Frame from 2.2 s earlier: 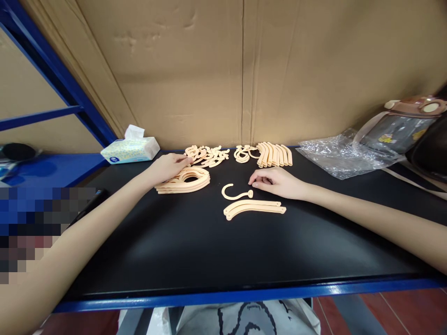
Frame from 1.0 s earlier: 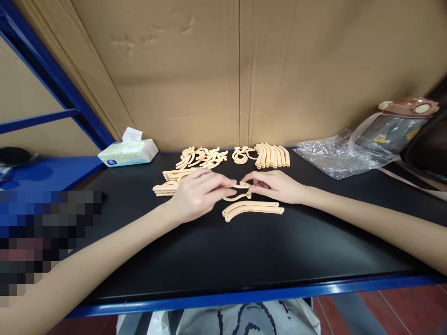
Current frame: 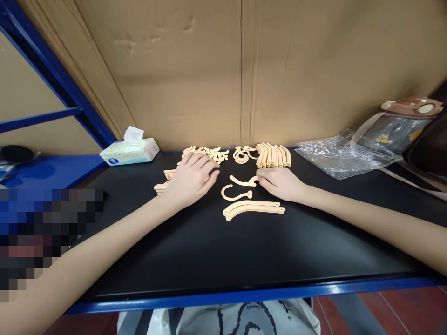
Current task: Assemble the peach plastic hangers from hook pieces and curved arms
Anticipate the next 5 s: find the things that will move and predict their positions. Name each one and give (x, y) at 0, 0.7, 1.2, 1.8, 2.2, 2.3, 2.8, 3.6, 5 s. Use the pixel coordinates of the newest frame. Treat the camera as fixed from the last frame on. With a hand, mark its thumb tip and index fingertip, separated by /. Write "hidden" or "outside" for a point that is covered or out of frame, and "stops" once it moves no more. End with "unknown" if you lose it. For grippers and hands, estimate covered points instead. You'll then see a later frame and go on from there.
short peach hanger connector piece: hidden hidden hidden hidden hidden (204, 154) (247, 158) (242, 169) (244, 179)
left hand: (217, 172)/(219, 170) (192, 156)/(197, 166) (188, 157)/(195, 169) (195, 164)/(199, 171) (198, 157)/(204, 159) (202, 157)/(207, 156) (233, 191)/(241, 166) (228, 192)/(231, 172) (229, 197)/(237, 183)
right hand: (259, 177)/(264, 185) (258, 179)/(260, 182) (258, 179)/(259, 182) (258, 179)/(259, 182) (258, 178)/(257, 181) (258, 177)/(257, 180) (262, 166)/(263, 146) (257, 171)/(250, 165) (253, 181)/(249, 180)

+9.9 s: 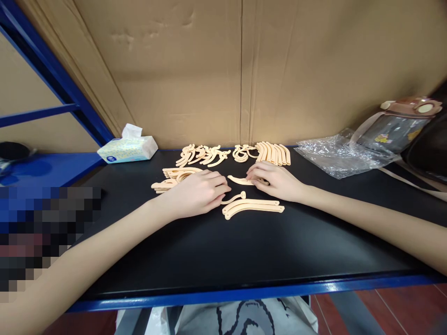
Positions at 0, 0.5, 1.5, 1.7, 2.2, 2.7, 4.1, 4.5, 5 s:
peach plastic hanger hook: (230, 200) (229, 202) (226, 205) (226, 205) (227, 206) stops
left hand: (224, 196)/(229, 192) (223, 193)/(223, 191) (218, 192)/(226, 189) (217, 192)/(227, 188) (219, 191)/(226, 188) (222, 190)/(226, 189) (221, 191)/(216, 194) stops

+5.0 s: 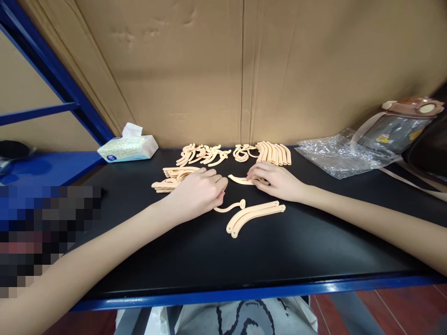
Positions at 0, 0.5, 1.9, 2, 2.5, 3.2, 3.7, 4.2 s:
peach plastic hanger hook: (228, 208) (229, 209) (239, 187) (240, 187) (245, 188) (247, 185) (241, 176) (244, 180)
left hand: (221, 190)/(217, 194) (221, 190)/(217, 195) (229, 183)/(226, 186) (229, 184)/(227, 187) (233, 195)/(238, 193) (232, 198)/(235, 198) (226, 188)/(232, 189) (226, 189)/(232, 189)
right hand: (254, 181)/(249, 183) (254, 181)/(249, 183) (253, 190)/(250, 189) (254, 188)/(253, 189) (257, 195)/(254, 192) (259, 191)/(253, 191) (253, 194)/(246, 188) (250, 200)/(241, 184)

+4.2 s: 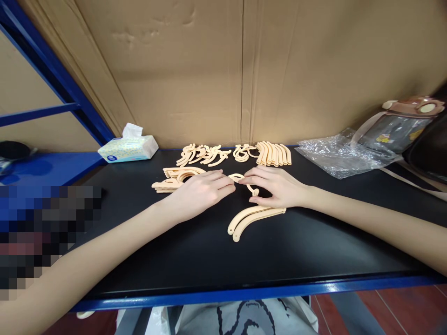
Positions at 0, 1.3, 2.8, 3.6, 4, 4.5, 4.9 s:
peach plastic hanger hook: (244, 180) (243, 176) (244, 171) stops
long curved peach hanger arm: (250, 209) (254, 202) (252, 215) (257, 215) stops
long curved peach hanger arm: (256, 216) (258, 216) (240, 229) (240, 233) (229, 237) (229, 221) (230, 210)
left hand: (227, 189)/(232, 189) (247, 228)/(240, 213) (240, 207)/(249, 210) (245, 215)/(257, 213) (245, 219)/(260, 206) (241, 215)/(253, 208) (234, 207)/(251, 205)
right hand: (250, 200)/(241, 184) (252, 192)/(244, 183) (257, 178)/(249, 181) stops

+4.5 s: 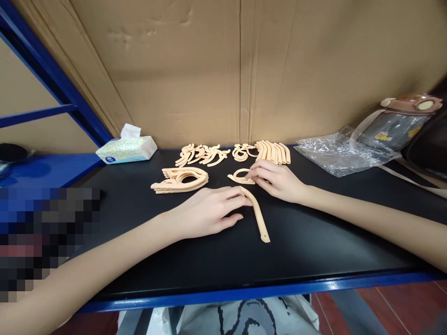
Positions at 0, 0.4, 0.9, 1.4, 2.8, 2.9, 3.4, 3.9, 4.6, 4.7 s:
long curved peach hanger arm: (229, 221) (229, 209) (229, 198) hidden (232, 201) stops
left hand: (240, 214)/(252, 207) (233, 207)/(251, 204) (237, 201)/(235, 191) (236, 198)/(240, 194) (241, 207)/(224, 207) (241, 206)/(225, 206) (242, 204)/(225, 206) (242, 203)/(229, 204) (236, 204)/(231, 208) (234, 205)/(233, 208)
right hand: (257, 178)/(248, 180) (256, 179)/(248, 180) (256, 179)/(247, 180) (256, 178)/(247, 179) (255, 180)/(246, 181) (255, 180)/(246, 181) (255, 180)/(246, 181) (254, 175)/(249, 177) (247, 183)/(247, 180) (246, 183)/(247, 181)

